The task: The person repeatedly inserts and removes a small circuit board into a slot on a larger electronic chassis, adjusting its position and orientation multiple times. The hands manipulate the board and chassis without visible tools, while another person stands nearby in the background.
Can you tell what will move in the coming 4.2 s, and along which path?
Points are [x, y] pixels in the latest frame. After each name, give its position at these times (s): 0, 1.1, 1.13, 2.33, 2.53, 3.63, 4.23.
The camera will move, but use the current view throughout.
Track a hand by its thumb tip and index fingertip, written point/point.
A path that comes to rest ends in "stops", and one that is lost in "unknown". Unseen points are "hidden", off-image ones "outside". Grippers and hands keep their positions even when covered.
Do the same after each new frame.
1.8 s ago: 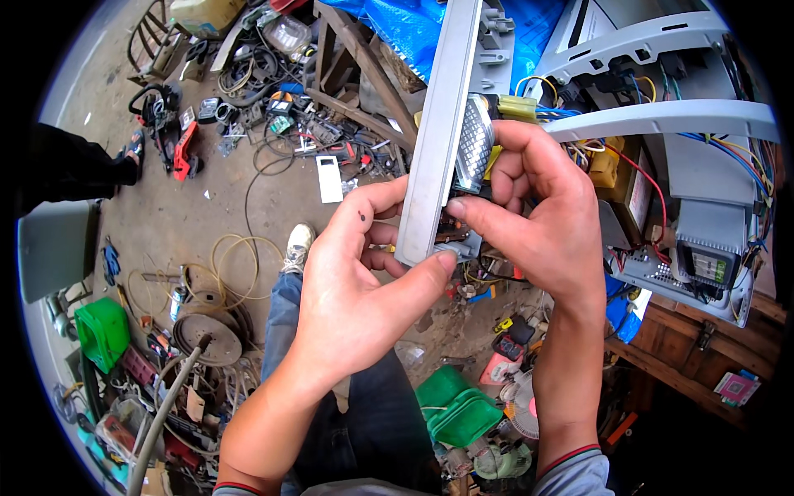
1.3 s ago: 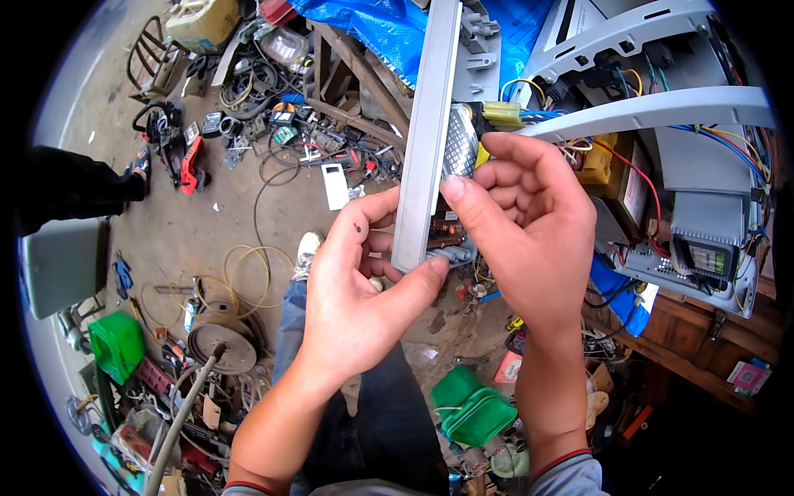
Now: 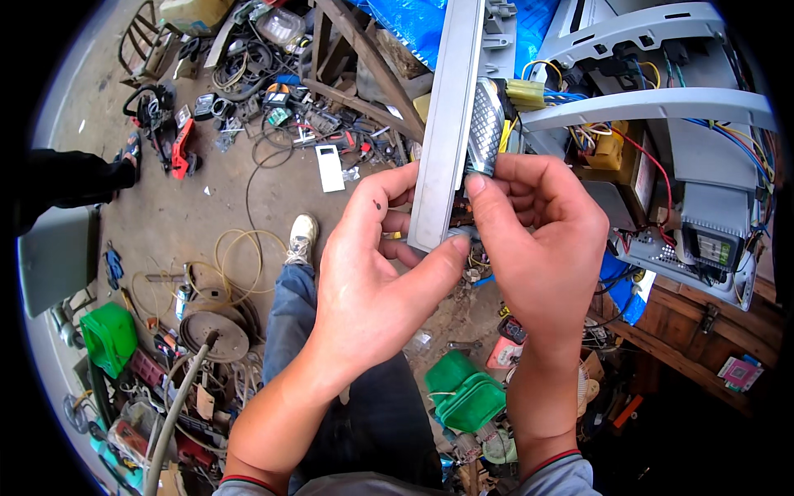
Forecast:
gray control panel with circuit board: [452, 124] [452, 130] [451, 131] [451, 170] [451, 170] [453, 129] [449, 118]
silver-green flexible ribbon cable: [485, 129] [487, 125] [486, 126] [468, 99] [454, 90] [461, 102] [468, 105]
left hand: [460, 245]/[425, 171] [462, 244]/[427, 172] [462, 244]/[427, 171] [444, 179]/[423, 85] [441, 177]/[414, 84] [442, 186]/[417, 83] [443, 189]/[415, 84]
right hand: [474, 181]/[490, 166] [517, 171]/[514, 149] [519, 166]/[514, 144] [477, 122]/[479, 78] [468, 109]/[475, 67] [494, 119]/[486, 91] [472, 134]/[485, 93]

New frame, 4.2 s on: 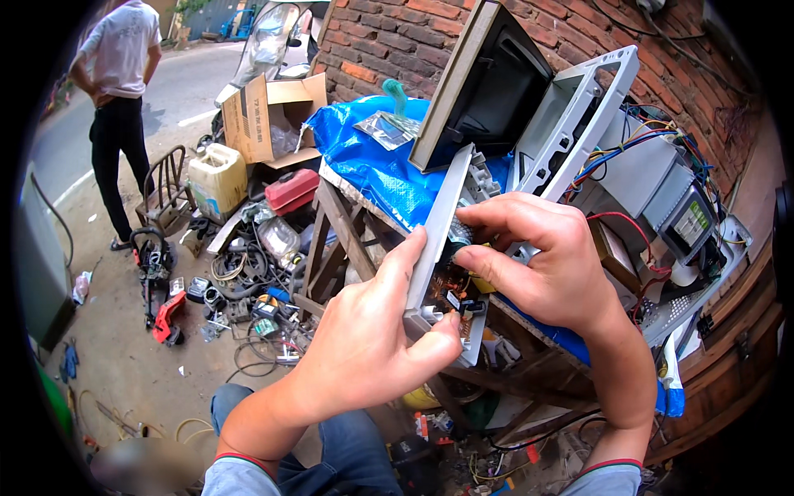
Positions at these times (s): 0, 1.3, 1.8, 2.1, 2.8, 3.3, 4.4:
gray control panel with circuit board: [444, 254] [451, 258] [464, 280] [464, 280] [446, 261] [438, 251] [440, 248]
silver-green flexible ribbon cable: [458, 233] [473, 222] [478, 219] [471, 219] [469, 224] [448, 224] hidden
left hand: [448, 325]/[413, 236] [456, 323]/[412, 240] [467, 262]/[447, 200] [452, 250]/[477, 210] [429, 230]/[458, 223] [414, 217]/[443, 217] [406, 223]/[412, 216]
right hand: [465, 258]/[468, 220] [489, 206]/[464, 202] [513, 210]/[484, 200] [501, 219]/[478, 204] [421, 364]/[446, 334] [422, 354]/[443, 335] [419, 355]/[442, 335]

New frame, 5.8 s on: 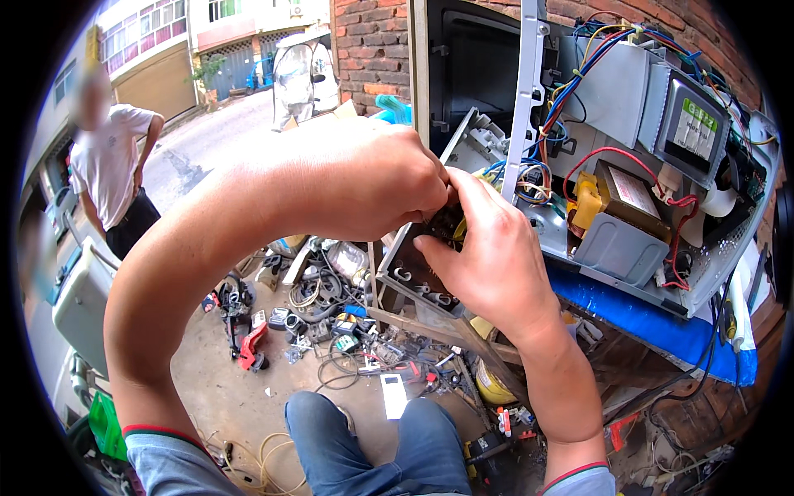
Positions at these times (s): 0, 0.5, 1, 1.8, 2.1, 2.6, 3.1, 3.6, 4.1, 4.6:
gray control panel with circuit board: [422, 248] [421, 249] [416, 254] [419, 244] [415, 245] [454, 227] [444, 225] [445, 226] [445, 227] [434, 231]
left hand: [401, 213]/[399, 204] [402, 211]/[403, 204] [393, 216]/[401, 209] [398, 220]/[402, 211] [405, 225]/[410, 214] [405, 229]/[418, 218] [401, 222]/[410, 215] [409, 221]/[418, 209] [406, 218]/[425, 211] [399, 211]/[429, 203]
right hand: [433, 238]/[447, 180] [435, 234]/[456, 163] [435, 236]/[457, 167] [434, 234]/[457, 169] [431, 236]/[457, 172] [447, 302]/[482, 261] [436, 315]/[456, 294] [442, 312]/[455, 303] [434, 315]/[448, 307] [426, 316]/[442, 304]

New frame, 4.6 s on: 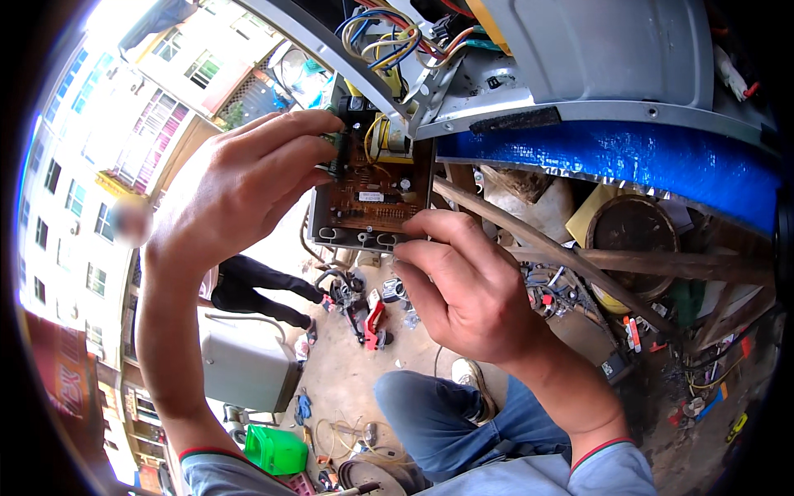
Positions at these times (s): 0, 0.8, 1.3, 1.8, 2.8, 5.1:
left hand: [314, 174]/[329, 149] [306, 178]/[328, 149] [309, 179]/[326, 151] [309, 177]/[326, 154] [319, 180]/[326, 156] [348, 148]/[363, 128]
right hand: [409, 267]/[408, 250] [405, 267]/[404, 252] [404, 267]/[402, 253] [402, 266]/[403, 253] [403, 261]/[424, 203] [406, 185]/[386, 152]

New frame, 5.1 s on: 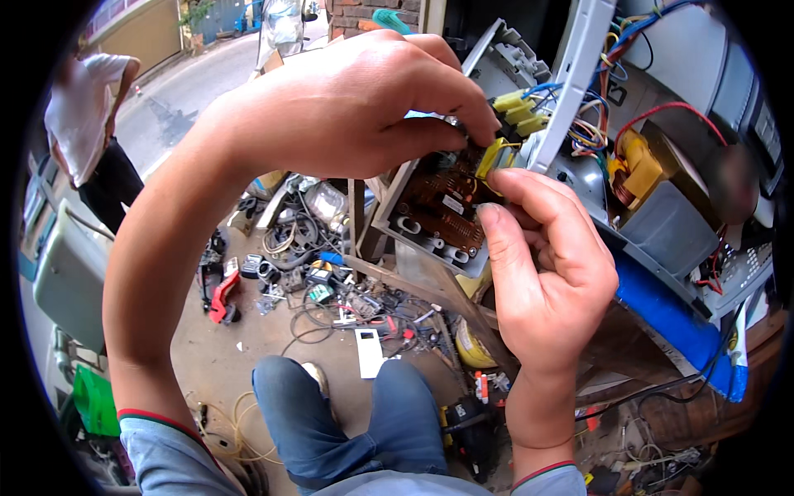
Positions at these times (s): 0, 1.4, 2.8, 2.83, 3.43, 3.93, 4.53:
gray control panel with circuit board: [459, 174] [442, 156] stops
left hand: [435, 135]/[467, 132] [456, 266]/[418, 152] [450, 263]/[418, 158] stops
right hand: [488, 214]/[504, 180] [488, 163]/[495, 127] [478, 163]/[487, 128] [481, 164]/[487, 128] [495, 164]/[477, 125] [497, 169]/[476, 132] [513, 150]/[473, 111]

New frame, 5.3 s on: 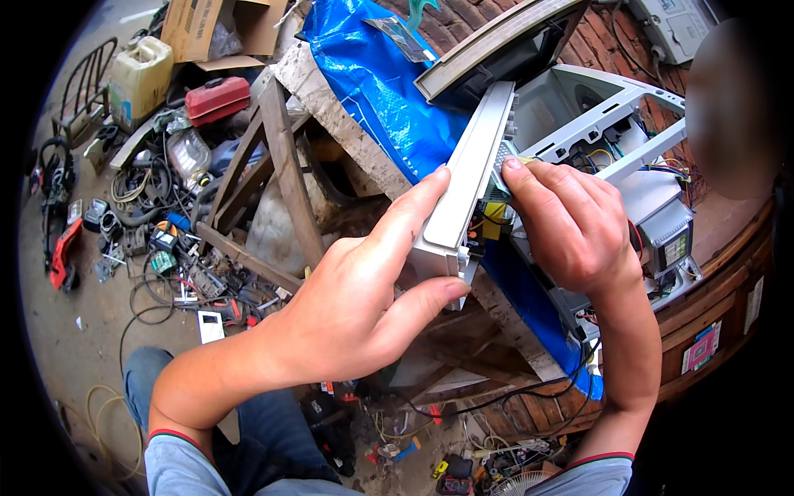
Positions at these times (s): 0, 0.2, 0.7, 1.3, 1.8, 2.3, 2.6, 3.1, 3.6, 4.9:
gray control panel with circuit board: [469, 184] [469, 185] [469, 186] [467, 184] [466, 190] [462, 204] [459, 202] [457, 199] [439, 176] [462, 177]
silver-green flexible ribbon cable: [502, 169] [504, 163] [503, 162] [500, 170] [503, 156] [502, 154] [501, 145] hidden hidden [472, 118]
left hand: [442, 289]/[434, 175] [447, 292]/[436, 175] [449, 292]/[436, 176] [448, 291]/[436, 174] [458, 279]/[444, 164] [470, 263]/[455, 160] [479, 245]/[460, 151] [464, 212]/[448, 130] [473, 102]/[457, 73] [485, 117]/[492, 87]
right hand: [522, 197]/[514, 160] [523, 191]/[516, 155] [522, 190]/[515, 154] [521, 200]/[508, 159] [530, 209]/[509, 183] [529, 191]/[504, 170] [532, 169]/[502, 150] [499, 163]/[513, 154] [483, 143]/[492, 132] [415, 240]/[450, 216]

